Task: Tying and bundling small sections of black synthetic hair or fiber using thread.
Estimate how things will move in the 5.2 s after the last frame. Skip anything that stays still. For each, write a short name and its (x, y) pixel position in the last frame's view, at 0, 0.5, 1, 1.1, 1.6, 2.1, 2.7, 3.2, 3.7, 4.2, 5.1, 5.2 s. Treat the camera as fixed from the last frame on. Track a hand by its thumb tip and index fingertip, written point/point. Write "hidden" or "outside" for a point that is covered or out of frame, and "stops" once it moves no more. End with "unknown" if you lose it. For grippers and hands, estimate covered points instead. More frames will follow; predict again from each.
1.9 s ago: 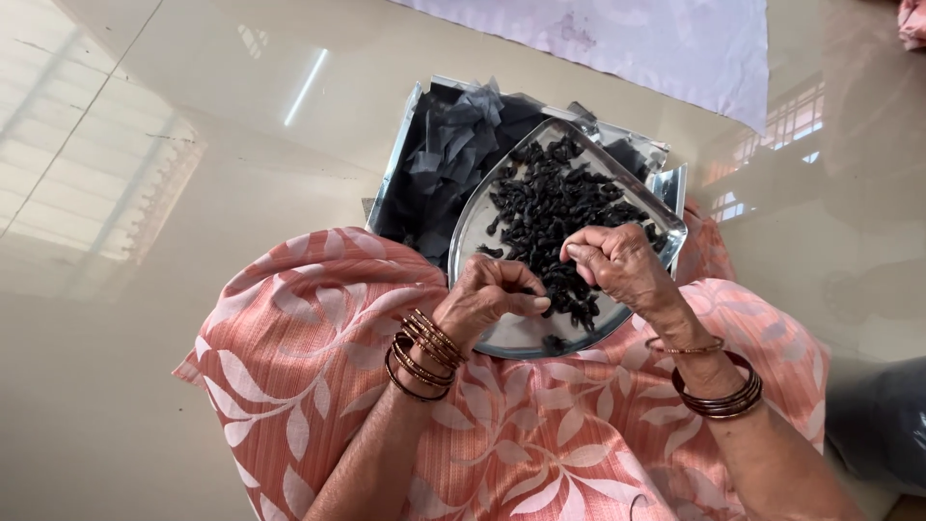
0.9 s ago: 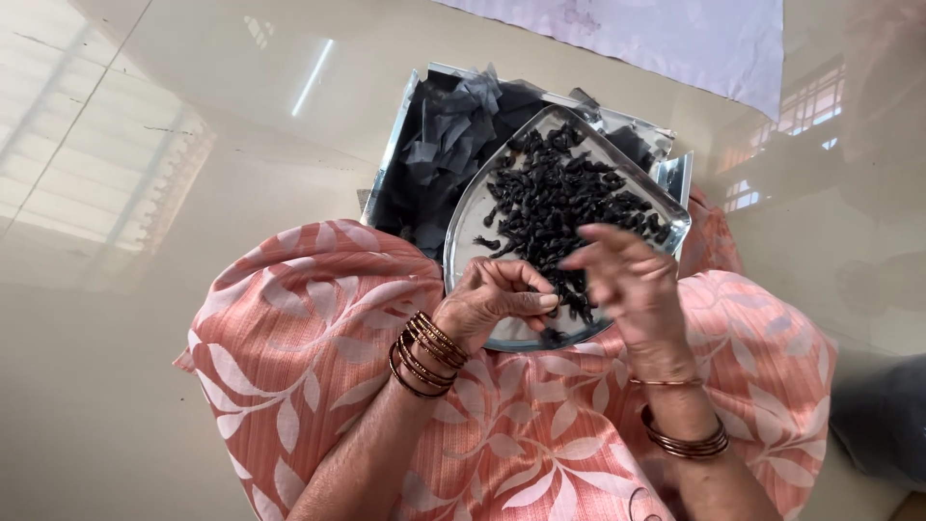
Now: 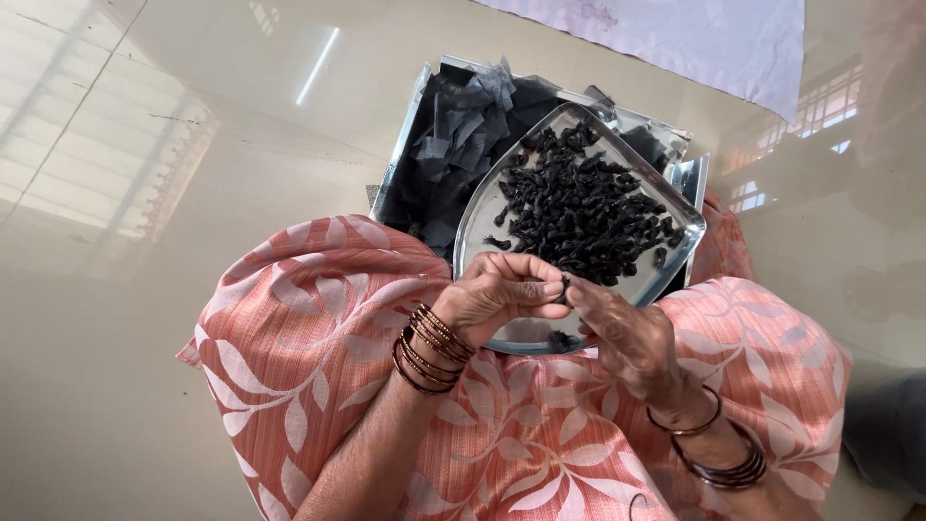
black fiber bundle tied with thread: (561, 289) (533, 256) (529, 258) (534, 263) (554, 274) (561, 280) (556, 291) (568, 282) (572, 289) (552, 263) (566, 314) (562, 298)
left hand: (550, 285)/(557, 282) (527, 249)/(526, 244) (518, 247)/(514, 242) (525, 251)/(522, 248) (544, 268)/(542, 265) (551, 276)/(553, 271) (553, 290)/(555, 275) (554, 276)/(563, 272) (563, 295)/(569, 283) (549, 264)/(545, 255) (571, 321)/(568, 315) (560, 304)/(560, 300)
right hand: (586, 315)/(573, 290) (605, 319)/(587, 326) (662, 276)/(647, 285) (676, 279)/(660, 285) (673, 266)/(651, 251) (647, 243)/(637, 219) (589, 311)/(552, 267) (582, 321)/(554, 304) (589, 310)/(584, 288) (602, 306)/(590, 292) (720, 251)/(709, 254) (715, 260)/(704, 266)

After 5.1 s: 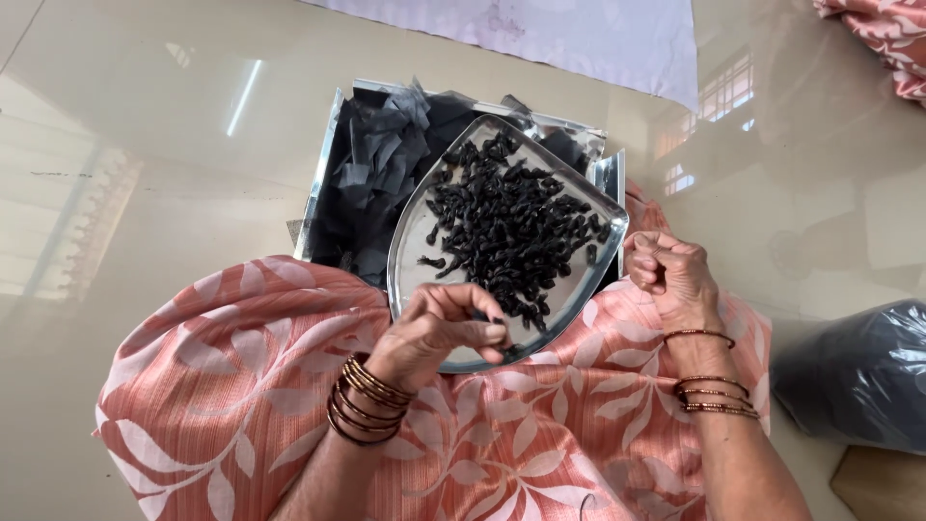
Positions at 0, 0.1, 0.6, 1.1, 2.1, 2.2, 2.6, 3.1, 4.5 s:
black fiber bundle tied with thread: (493, 323) (486, 308) (465, 288) (482, 287) (481, 280) (482, 279) (478, 284) (471, 273) (469, 282)
small black fiber piece: (592, 253) (592, 253) (592, 253) (586, 242) (488, 277) (487, 278) hidden hidden hidden
left hand: (499, 330)/(496, 324) (484, 315)/(485, 310) (460, 280)/(459, 279) (481, 281)/(479, 280) (486, 281)/(487, 274) (487, 282)/(488, 278) (485, 277)/(481, 283) (479, 266)/(474, 273) (473, 271)/(467, 278)
right hand: (643, 239)/(634, 243) (639, 248)/(630, 255) (600, 235)/(601, 232) (592, 243)/(586, 236) (509, 280)/(503, 273) (506, 282)/(501, 276) (496, 289)/(495, 284) (484, 281)/(481, 270) (492, 281)/(487, 299)

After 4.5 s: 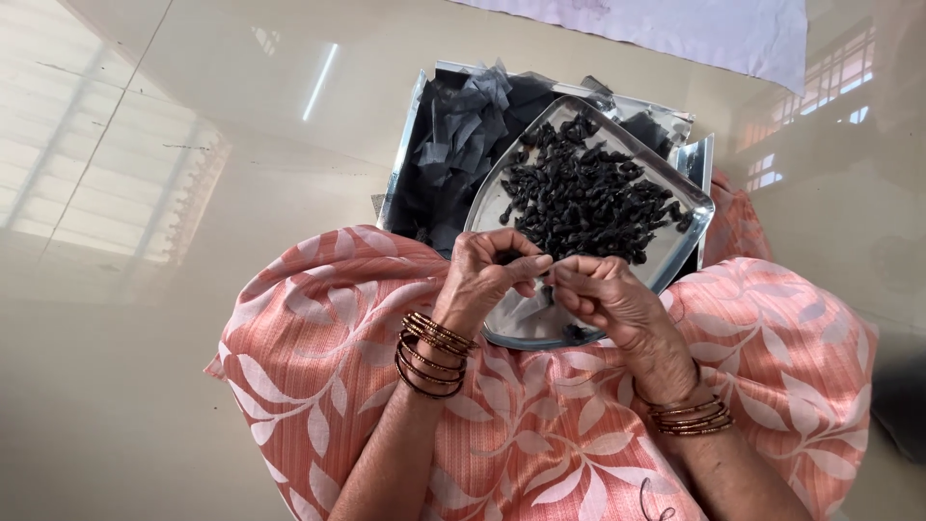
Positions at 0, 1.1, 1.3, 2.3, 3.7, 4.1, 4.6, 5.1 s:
black fiber bundle tied with thread: (541, 268) (556, 282) (562, 280) (573, 293) (578, 283) (554, 270) (560, 283) (554, 273)
left hand: (547, 256)/(540, 263) (556, 274)/(550, 276) (564, 282)/(559, 282) (563, 294)/(566, 286) (563, 282)/(571, 276) (545, 264)/(546, 260) (553, 280)/(553, 275) (551, 275)/(549, 266)
right hand: (564, 269)/(557, 286) (555, 298)/(544, 309) (576, 251)/(563, 262) (609, 307)/(575, 265) (595, 333)/(578, 298) (743, 267)/(746, 258) (717, 275)/(690, 241) (640, 241)/(613, 252)

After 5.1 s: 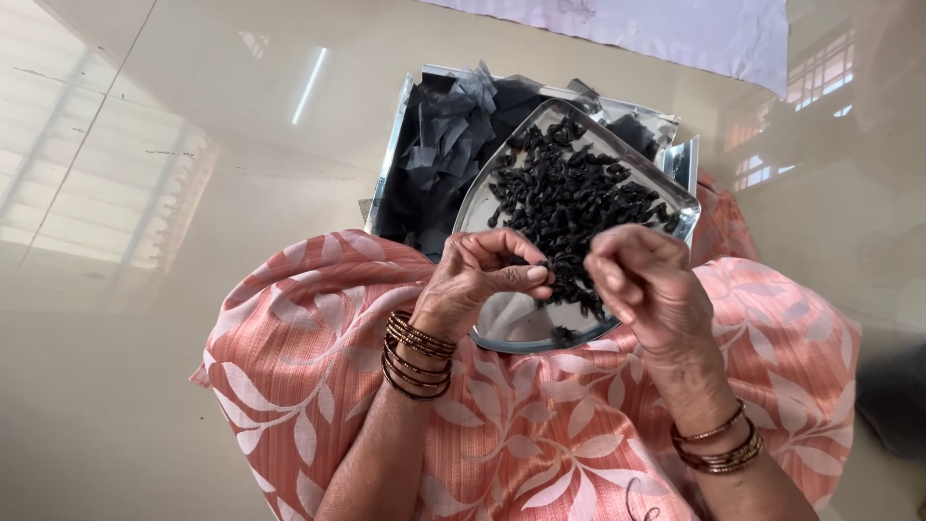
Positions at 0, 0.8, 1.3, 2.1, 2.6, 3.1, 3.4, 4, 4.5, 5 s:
black fiber bundle tied with thread: (544, 272) (550, 277) (555, 290) (537, 266) (564, 307) (540, 277) (545, 272) (560, 280) (551, 266) (540, 260)
small black fiber piece: hidden hidden hidden hidden (631, 262) (631, 262) (626, 257) (577, 272) hidden hidden
left hand: (541, 274)/(539, 265) (543, 276)/(540, 270) (549, 292)/(554, 277) (521, 257)/(525, 252) (560, 306)/(559, 306) (533, 271)/(543, 267) (535, 267)/(541, 265) (550, 276)/(547, 273) (549, 264)/(551, 265) (548, 258)/(545, 261)
right hand: (628, 239)/(602, 250) (600, 256)/(584, 218) (597, 296)/(545, 254) (686, 285)/(673, 293) (691, 277)/(681, 279) (706, 253)/(705, 247) (623, 260)/(631, 250) (595, 274)/(587, 265) (564, 276)/(564, 265) (555, 272)/(559, 263)

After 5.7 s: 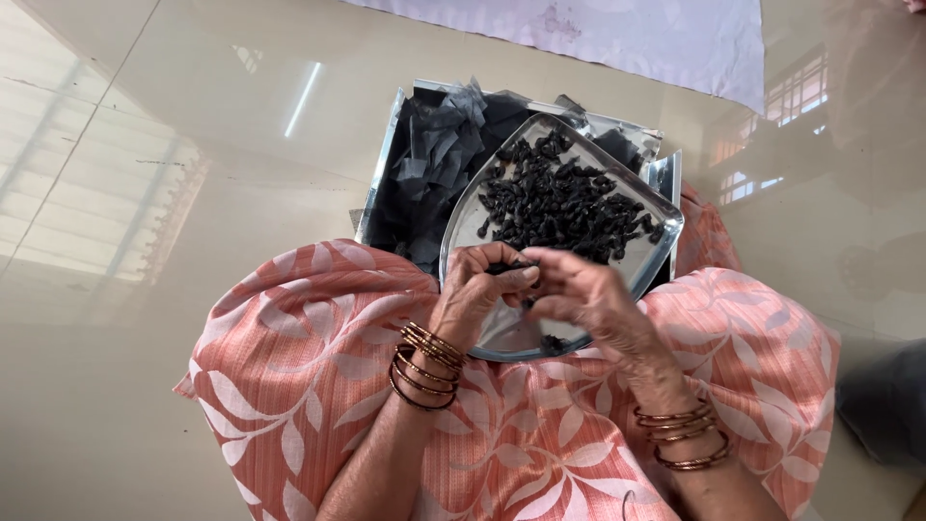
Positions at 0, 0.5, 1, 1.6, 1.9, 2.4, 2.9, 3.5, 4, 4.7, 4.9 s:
black fiber bundle tied with thread: (521, 271) (495, 257) (500, 271) (504, 265) (527, 282) (532, 275) (542, 286) (540, 303) (531, 269) (531, 283) (527, 277)
left hand: (535, 272)/(528, 275) (506, 255)/(499, 259) (505, 269)/(499, 269) (518, 263)/(511, 264) (529, 278)/(526, 275) (533, 278)/(532, 281) (533, 283)/(531, 276) (534, 300)/(535, 293) (522, 270)/(524, 263) stops
right hand: (530, 287)/(524, 264) (566, 265)/(550, 249) (537, 277)/(528, 291) (554, 268)/(539, 281) (529, 303)/(516, 311) (583, 268)/(573, 282) (584, 269)/(572, 232) (575, 309)/(534, 280) (571, 297)/(570, 269) (608, 265)/(597, 274) (617, 266)/(606, 274)

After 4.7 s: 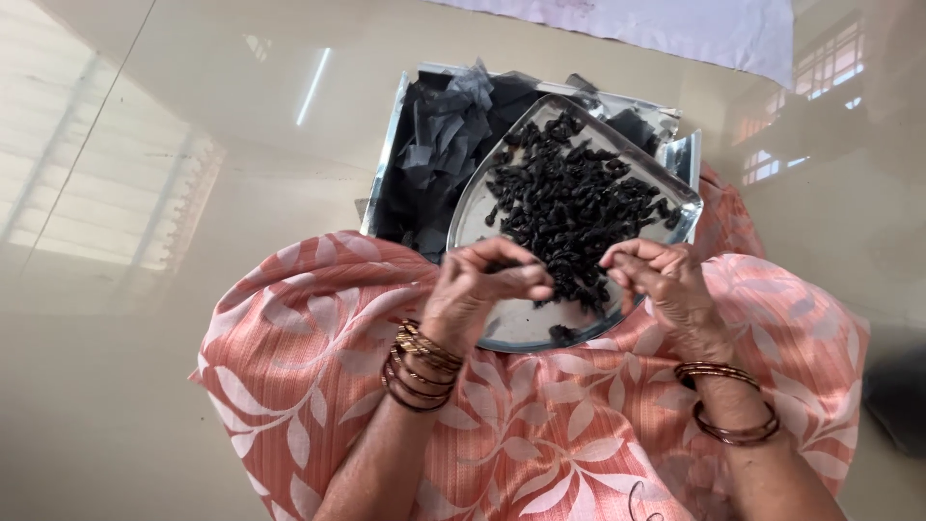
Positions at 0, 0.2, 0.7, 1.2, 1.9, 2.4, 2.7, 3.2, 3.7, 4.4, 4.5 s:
black fiber bundle tied with thread: (537, 274) (532, 268) (542, 282) (499, 244) (530, 273) (534, 278) (530, 284) (509, 247) (531, 280) stops
left hand: (523, 261)/(520, 257) (529, 262)/(527, 259) (538, 275)/(536, 275) (492, 242)/(492, 232) (520, 267)/(521, 262) (522, 279)/(523, 267) (530, 291)/(533, 282) (500, 250)/(504, 242) (529, 274)/(528, 273) (516, 272)/(518, 274) (524, 275)/(530, 272)
right hand: (617, 254)/(605, 263) (626, 254)/(615, 262) (613, 255)/(602, 198) (805, 241)/(806, 231) (628, 238)/(611, 208) (575, 291)/(522, 252) (571, 284)/(526, 265) (592, 272)/(586, 247) (697, 231)/(689, 239) (782, 242)/(766, 247) (752, 241)/(748, 239)

